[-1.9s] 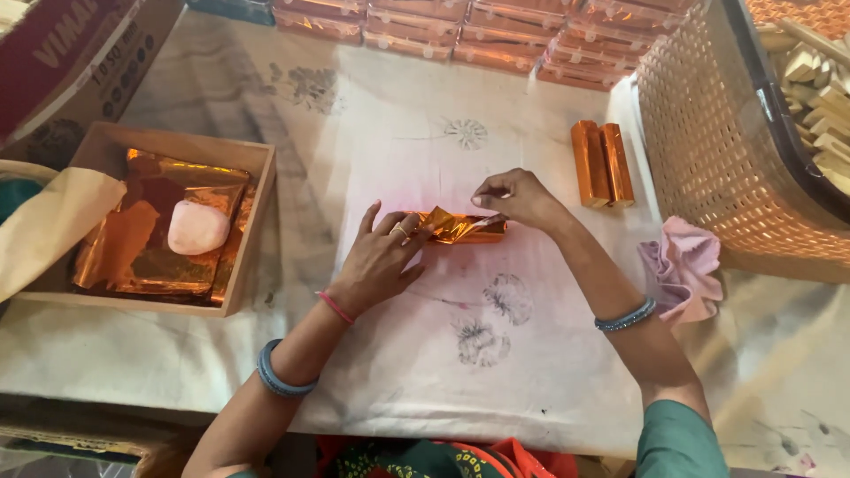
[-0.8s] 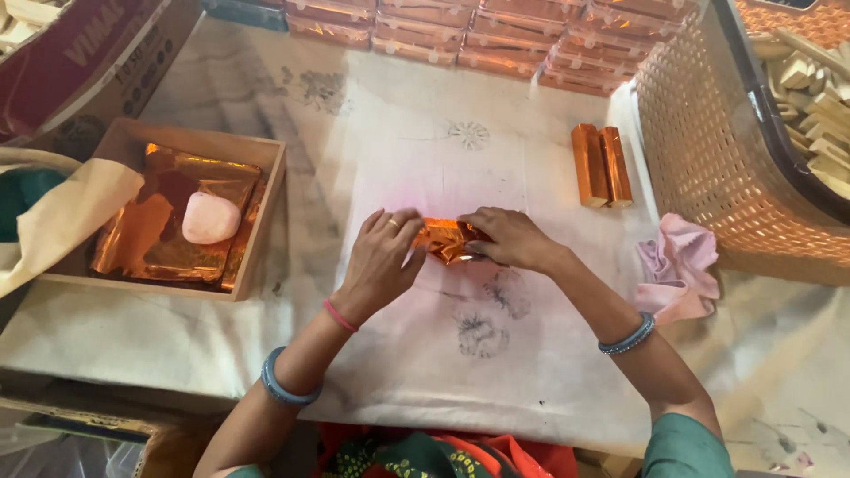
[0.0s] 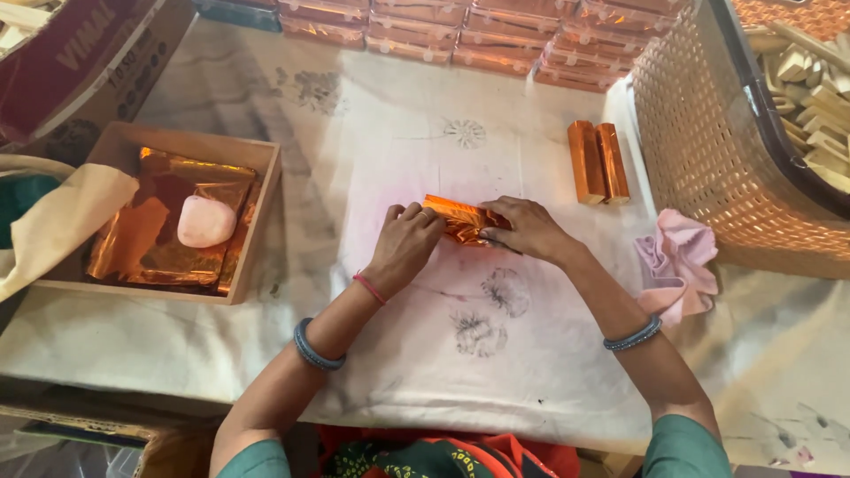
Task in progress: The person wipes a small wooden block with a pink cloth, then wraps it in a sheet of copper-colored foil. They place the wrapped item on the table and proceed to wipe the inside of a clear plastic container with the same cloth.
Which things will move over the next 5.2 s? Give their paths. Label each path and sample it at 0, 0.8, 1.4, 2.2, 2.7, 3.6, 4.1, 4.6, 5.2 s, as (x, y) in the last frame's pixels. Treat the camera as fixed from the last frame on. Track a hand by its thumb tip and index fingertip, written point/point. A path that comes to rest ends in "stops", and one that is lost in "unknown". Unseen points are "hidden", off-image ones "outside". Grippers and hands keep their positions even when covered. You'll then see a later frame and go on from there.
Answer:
left hand: (429, 235)/(438, 230) (448, 257)/(444, 240) (457, 286)/(456, 254) (472, 301)/(464, 257) (478, 303)/(475, 252) (477, 304)/(473, 254) (478, 305)/(481, 256) (470, 306)/(475, 268) (468, 315)/(472, 275)
right hand: (486, 235)/(483, 209) (490, 236)/(489, 209) (490, 237)/(492, 209) (523, 252)/(513, 211) (500, 237)/(497, 211) (496, 239)/(494, 205) (495, 238)/(497, 214) (491, 248)/(496, 220) (494, 255)/(490, 224)

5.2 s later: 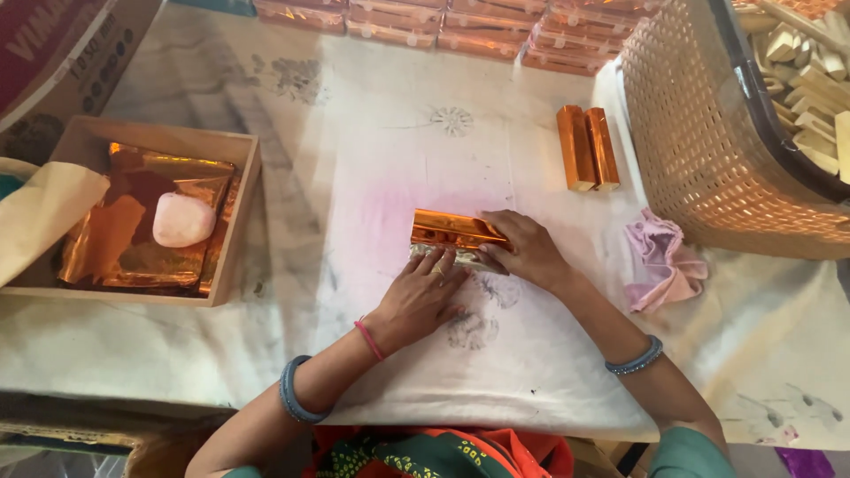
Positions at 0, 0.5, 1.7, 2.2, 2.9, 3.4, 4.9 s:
copper foil-wrapped wooden block: (460, 230) (464, 242) (465, 247) (535, 154) (548, 143) (545, 151) (545, 151)
left hand: (462, 310)/(465, 270) (449, 314)/(461, 275) (425, 260)/(404, 276) (430, 270)/(413, 279) (429, 271)/(416, 276) (523, 204)/(518, 163) (540, 199)/(540, 153)
right hand: (487, 248)/(482, 217) (488, 245)/(485, 225) (496, 268)/(495, 230) (538, 187)/(545, 163) (549, 170)/(568, 148) (608, 186)/(626, 175) (599, 198)/(608, 176)

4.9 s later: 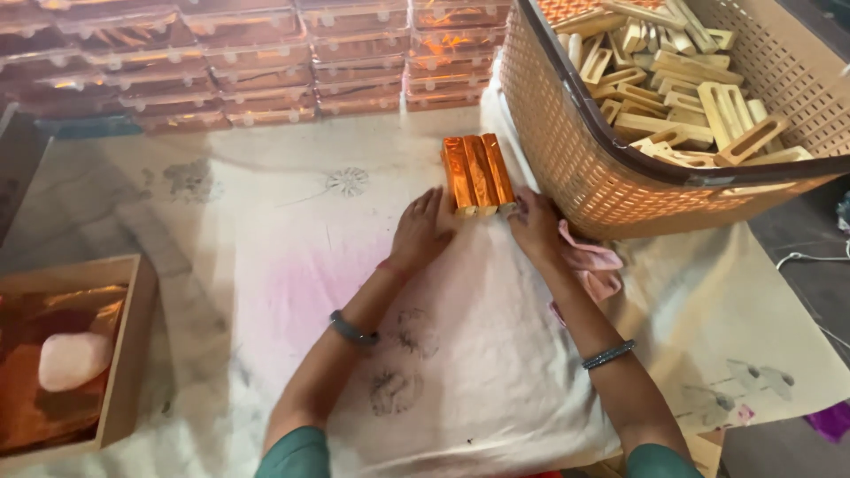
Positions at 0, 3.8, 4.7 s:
pink cloth: (591, 270) (591, 270) (559, 280)
right hand: (513, 213)/(516, 190) (354, 310)/(344, 289) (555, 285)/(550, 259)

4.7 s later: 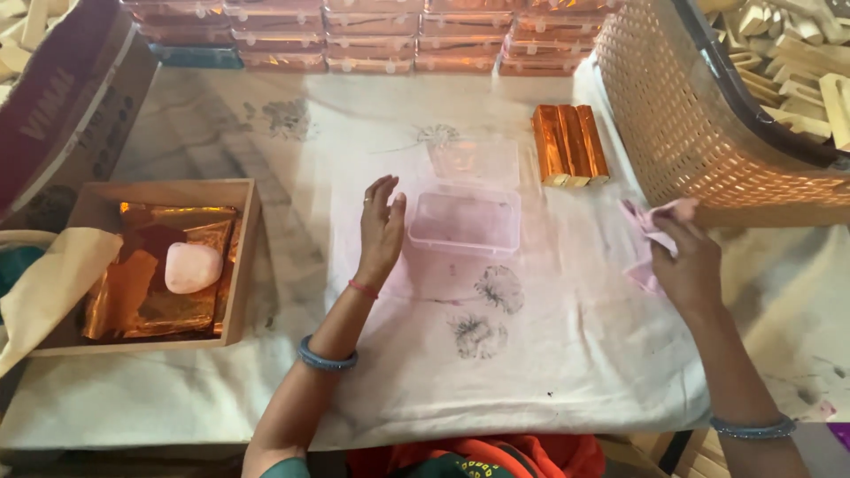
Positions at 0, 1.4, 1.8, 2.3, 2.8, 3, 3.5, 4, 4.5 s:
pink cloth: (656, 239) (444, 219) (460, 205) (403, 242) (450, 193) (449, 196) (458, 197) (418, 259) (460, 180)
clear plastic container with hinged lid: (464, 215) (462, 207) (463, 206) (449, 220) (425, 212) (429, 204) (438, 194) (437, 223) (456, 240)
left hand: (400, 197)/(395, 180) (444, 255)/(412, 181) (442, 243)/(412, 179) (391, 192)/(406, 189) (394, 199)/(401, 193) (403, 204)/(404, 192) (422, 212)/(413, 191) (396, 200)/(396, 184) (420, 214)/(397, 199)
right hand: (654, 242)/(653, 216) (452, 222)/(443, 207) (470, 226)/(469, 207) (415, 284)/(397, 252) (454, 215)/(441, 203) (446, 224)/(447, 202) (451, 216)/(454, 202) (428, 249)/(424, 245) (469, 193)/(460, 175)

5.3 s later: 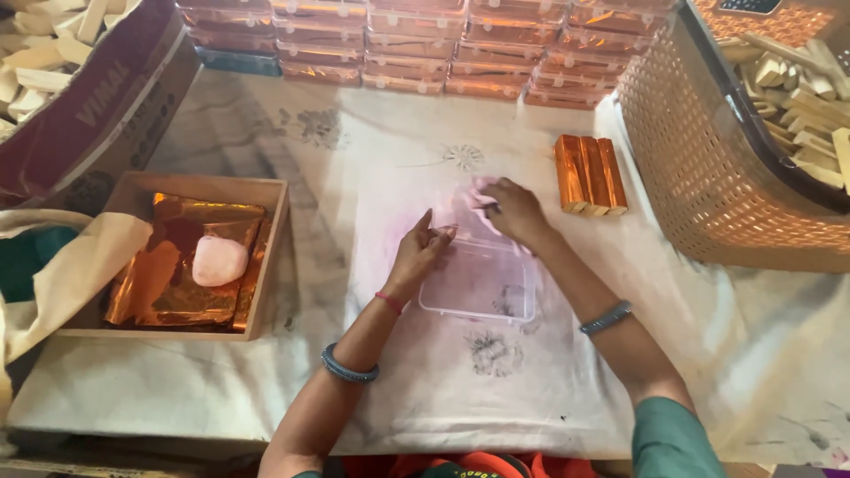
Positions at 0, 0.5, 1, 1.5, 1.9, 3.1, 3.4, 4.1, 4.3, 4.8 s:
pink cloth: (478, 198) (499, 208) (457, 257) (475, 265) (496, 244) (530, 232) (533, 230) (534, 233) (543, 210) (479, 250)
clear plastic container with hinged lid: (478, 263) (474, 255) (468, 237) (489, 222) (502, 235) (438, 209) (453, 225) (466, 234) (456, 225) (442, 220)
left hand: (452, 230)/(431, 210) (432, 216)/(416, 201) (424, 210)/(436, 206) (446, 217)/(450, 217) (475, 242)/(474, 234) (378, 204)/(398, 206) (401, 209)/(419, 216) (408, 215)/(424, 222) (394, 217)/(415, 220) (388, 231)/(410, 226)
right hand: (485, 212)/(475, 194) (505, 219)/(496, 208) (451, 263)/(437, 240) (486, 284)/(470, 265) (492, 266)/(487, 259) (520, 254)/(519, 226) (539, 212)/(531, 208) (537, 215)/(530, 201) (551, 212)/(553, 195) (466, 280)/(469, 268)

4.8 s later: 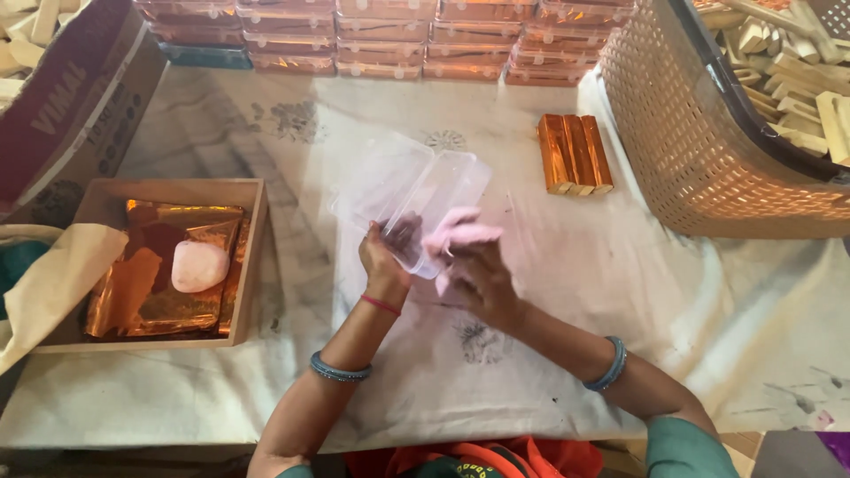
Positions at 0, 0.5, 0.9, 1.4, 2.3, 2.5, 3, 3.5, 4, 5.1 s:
pink cloth: (460, 239) (482, 238) (466, 247) (519, 239) (525, 190) (474, 239) (478, 213) (457, 227) (502, 226) (570, 178)
clear plastic container with hinged lid: (425, 208) (423, 201) (474, 255) (445, 235) (455, 230) (444, 228) (449, 199) (449, 204) (454, 212) (459, 222)
left hand: (370, 223)/(393, 216) (363, 211)/(377, 210) (423, 217)/(435, 204) (396, 205)/(408, 201) (422, 233)/(426, 239) (416, 233)/(422, 239) (430, 242)/(449, 241) (439, 248)/(454, 251) (429, 239)/(447, 242) (456, 268)/(456, 216)
right hand: (448, 271)/(450, 259) (478, 265)/(491, 249) (517, 212)/(515, 199) (527, 211)/(520, 196) (513, 217)/(512, 209) (471, 277)/(460, 263) (466, 243)/(457, 222) (455, 259)/(440, 241) (512, 193)/(510, 201) (575, 166)/(575, 160)

